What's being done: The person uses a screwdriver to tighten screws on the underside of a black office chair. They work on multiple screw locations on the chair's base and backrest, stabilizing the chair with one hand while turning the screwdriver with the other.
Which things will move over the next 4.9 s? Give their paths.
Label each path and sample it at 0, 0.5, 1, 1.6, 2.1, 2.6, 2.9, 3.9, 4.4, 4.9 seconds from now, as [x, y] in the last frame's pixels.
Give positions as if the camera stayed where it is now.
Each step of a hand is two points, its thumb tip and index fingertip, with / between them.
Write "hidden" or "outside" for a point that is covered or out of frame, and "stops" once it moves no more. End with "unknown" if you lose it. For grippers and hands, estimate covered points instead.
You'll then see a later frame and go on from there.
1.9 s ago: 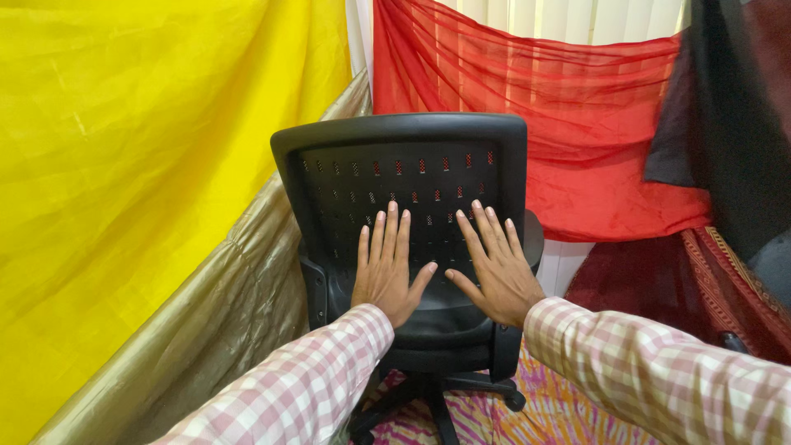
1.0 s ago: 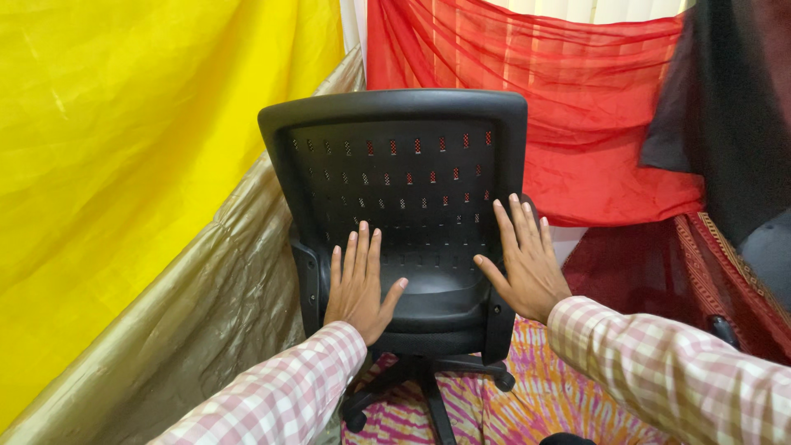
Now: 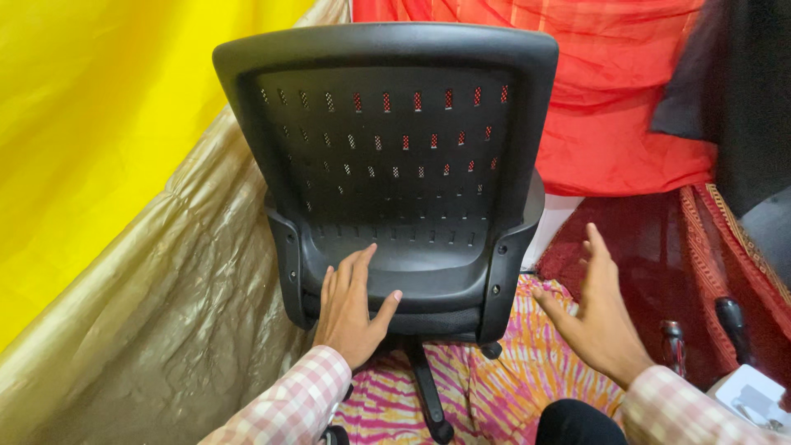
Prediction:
black office chair: [395, 200] [395, 200] [395, 200] [395, 200] [369, 199] [366, 203] [366, 201] [375, 208] stops
screwdriver with dark red and black handle: [674, 350] [674, 350] [674, 350] [702, 274] [542, 305] [508, 273] [506, 275] [489, 274] stops
left hand: [394, 294]/[370, 244] [411, 307]/[400, 275] [417, 321]/[413, 292] [433, 320]/[420, 280] [471, 274]/[456, 243] [466, 261]/[464, 233] [469, 270]/[463, 235] [475, 263]/[472, 243] [471, 263]/[479, 240] [481, 259]/[473, 233]
right hand: [539, 293]/[597, 227] [741, 325]/[779, 284] [632, 330]/[651, 288] [696, 273]/[708, 273] [557, 321]/[548, 307] [519, 292]/[515, 276] [516, 294]/[512, 277] [515, 288]/[497, 290] [491, 287]/[502, 279] [511, 275]/[498, 275]

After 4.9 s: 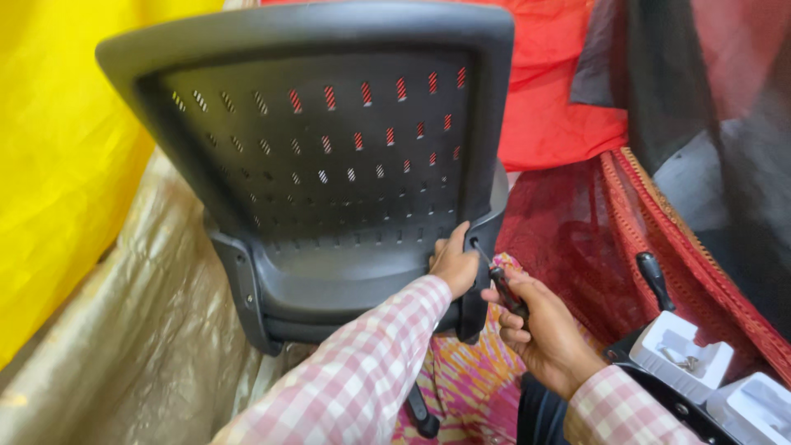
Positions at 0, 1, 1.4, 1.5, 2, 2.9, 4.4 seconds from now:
screwdriver with dark red and black handle: [498, 277] [508, 289] [498, 286] [500, 284] [502, 280] [512, 270] [511, 275]
left hand: [473, 252]/[462, 224] [474, 241]/[466, 237] [480, 231]/[465, 236] [477, 230]/[467, 234] [465, 241]/[465, 230] unknown
right hand: [513, 274]/[498, 274] [521, 289]/[513, 301] [515, 290]/[505, 300] [514, 288]/[504, 300] [499, 285]/[509, 287] [530, 270]/[513, 287] [525, 273]/[512, 279]

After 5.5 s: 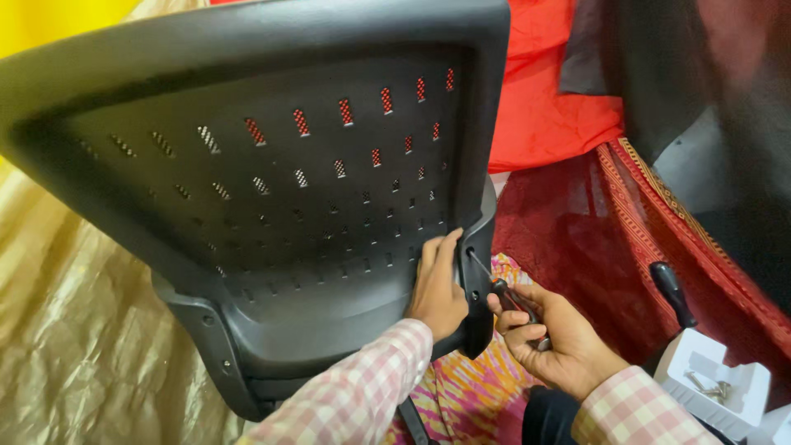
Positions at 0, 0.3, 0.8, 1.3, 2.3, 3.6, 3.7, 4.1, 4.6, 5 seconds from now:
screwdriver with dark red and black handle: [502, 289] [486, 281] [487, 284] [491, 298] [487, 287] [498, 300] [500, 298] [493, 297] stops
left hand: [451, 291]/[465, 241] [441, 288]/[448, 249] [450, 290]/[448, 249] [454, 289]/[447, 249] [455, 288]/[444, 251] [484, 299]/[447, 268] [483, 302]/[444, 271] [468, 306]/[442, 277] [391, 307]/[396, 265] [239, 307]/[141, 324]
right hand: [516, 284]/[501, 294] [491, 281]/[490, 285] [494, 280]/[489, 282] [489, 289]/[479, 300] [488, 289]/[482, 294] [515, 307]/[499, 305] [514, 305]/[501, 301] [496, 298]/[492, 290] [505, 295]/[490, 280] [501, 297]/[484, 308]

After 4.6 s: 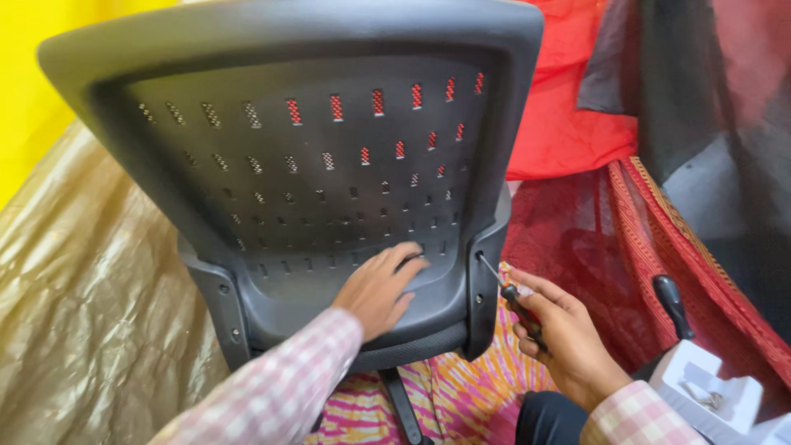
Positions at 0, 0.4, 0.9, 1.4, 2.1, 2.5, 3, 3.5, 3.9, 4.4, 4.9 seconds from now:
screwdriver with dark red and black handle: [510, 294] [508, 298] [507, 281] [509, 280] [505, 291] [510, 278] [510, 279] [513, 277] [504, 286] [495, 293] [505, 293]
left hand: [415, 296]/[424, 256] [268, 283]/[178, 287] [273, 301]/[218, 308] [269, 306]/[216, 305] [265, 304]/[215, 297] [267, 305]/[216, 301] [275, 310]/[220, 308] [276, 311]/[225, 312] [252, 298]/[192, 291] [397, 373]/[388, 286] [390, 364]/[391, 291]
right hand: [526, 296]/[512, 281] [521, 298]/[502, 308] [518, 285]/[509, 276] [516, 278]/[503, 289] [525, 296]/[509, 307] [517, 287]/[517, 281] [523, 277]/[512, 285] [530, 277]/[515, 283] [520, 287]/[513, 299] [502, 298]/[502, 303] [514, 297]/[516, 292]

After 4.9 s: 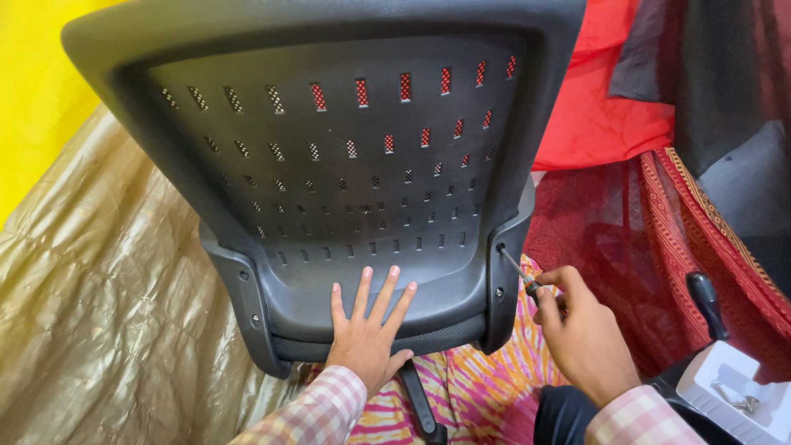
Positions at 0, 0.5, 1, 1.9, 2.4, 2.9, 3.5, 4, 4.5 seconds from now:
screwdriver with dark red and black handle: [533, 288] [525, 283] [528, 287] [526, 286] [527, 287] [520, 289] [519, 297] [528, 287] [529, 285]
right hand: [543, 293]/[545, 287] [525, 290]/[528, 299] [532, 279]/[516, 289] [528, 285]/[508, 303] [543, 287]/[516, 280] [542, 296]/[514, 299] [514, 306]/[518, 278] [533, 284]/[513, 296] [546, 281]/[533, 290]

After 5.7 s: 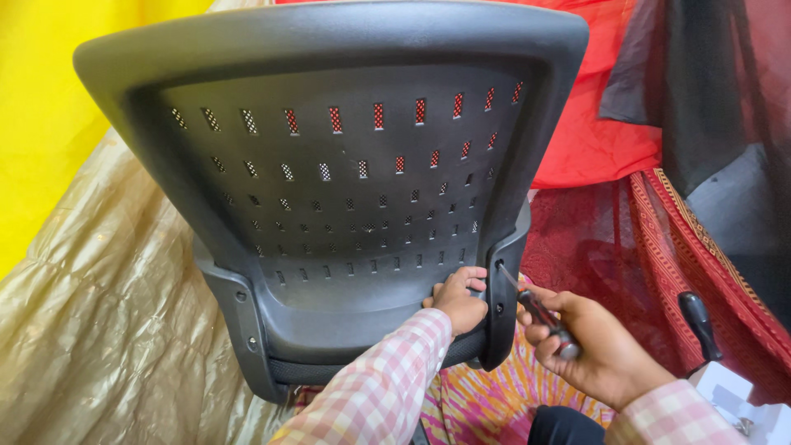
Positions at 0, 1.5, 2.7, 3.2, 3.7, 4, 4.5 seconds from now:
screwdriver with dark red and black handle: [528, 300] [521, 307] [526, 302] [529, 297] [541, 288] [533, 301] [536, 291]
right hand: [544, 299]/[526, 307] [546, 306]/[522, 318] [515, 313]/[518, 300] [542, 292]/[524, 294] [577, 284]/[548, 288] [546, 306]/[541, 302] [565, 291]/[543, 292]

